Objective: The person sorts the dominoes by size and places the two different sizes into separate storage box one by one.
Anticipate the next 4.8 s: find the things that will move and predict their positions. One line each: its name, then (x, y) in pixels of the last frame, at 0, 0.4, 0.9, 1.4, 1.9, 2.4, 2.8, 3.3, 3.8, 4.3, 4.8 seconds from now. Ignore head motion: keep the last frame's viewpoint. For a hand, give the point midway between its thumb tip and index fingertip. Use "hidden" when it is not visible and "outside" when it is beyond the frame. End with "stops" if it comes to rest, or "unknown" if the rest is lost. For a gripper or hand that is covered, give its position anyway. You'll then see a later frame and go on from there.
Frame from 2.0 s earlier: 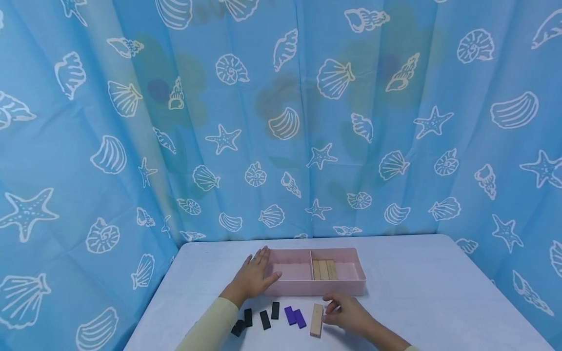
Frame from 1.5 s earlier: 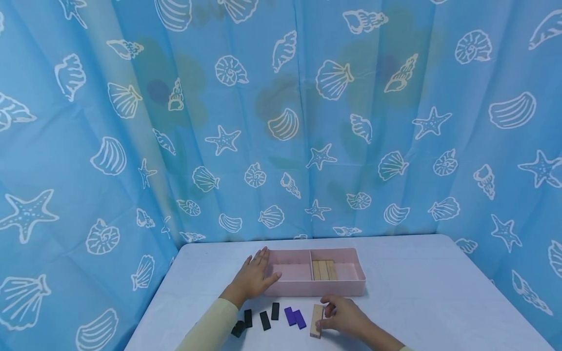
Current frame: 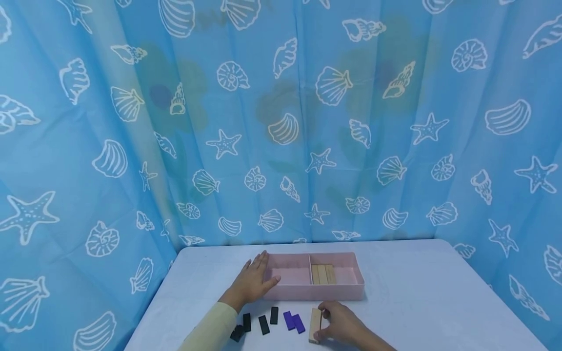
plain wooden block: (315, 325) (314, 325) (314, 320) (315, 317) (322, 305) (328, 295) (334, 284) (338, 274) (337, 265) stops
right hand: (319, 318) (318, 315) (319, 309) (318, 304) (324, 293) (331, 283) (337, 274) (341, 264) (341, 257) (343, 259) (343, 263)

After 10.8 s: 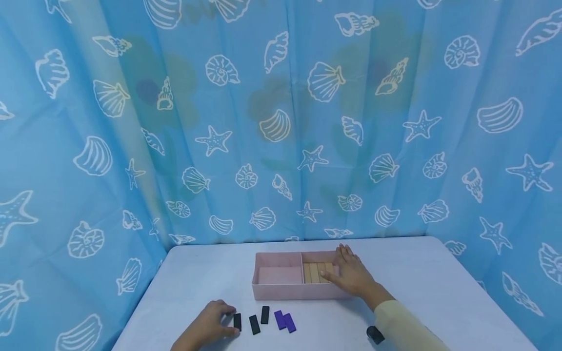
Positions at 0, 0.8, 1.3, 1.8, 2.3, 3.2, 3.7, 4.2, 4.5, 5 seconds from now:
small black domino: (237, 322) (240, 326) (241, 325) (241, 328) (244, 318) (256, 297) (265, 289) (275, 272) (282, 265) (290, 260)
left hand: (244, 317) (249, 318) (252, 316) (254, 317) (255, 306) (264, 286) (272, 277) (281, 262) (287, 256) (294, 254)

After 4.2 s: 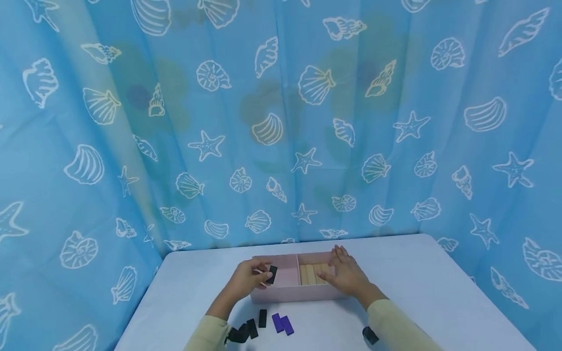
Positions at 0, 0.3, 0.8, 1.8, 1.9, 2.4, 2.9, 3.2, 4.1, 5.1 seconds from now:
small black domino: (271, 274) (278, 267) (285, 262) (289, 270) (289, 271) (294, 274) stops
left hand: (277, 264) (283, 258) (290, 256) (292, 265) (292, 266) (294, 268) (296, 271) (297, 272) (291, 268) (272, 264)

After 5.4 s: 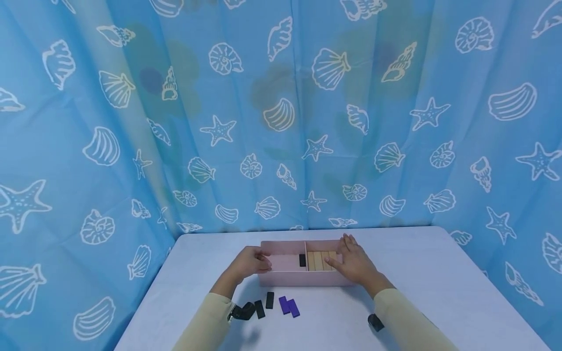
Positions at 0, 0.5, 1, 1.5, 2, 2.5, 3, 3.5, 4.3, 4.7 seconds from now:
small black domino: (260, 309) (260, 309) (260, 309) (259, 308) (260, 308) (262, 306) (262, 295) (267, 280) (275, 255) (284, 248)
left hand: (275, 256) (265, 267) (263, 283) (264, 296) (266, 302) (268, 301) (271, 291) (273, 275) (279, 248) (287, 243)

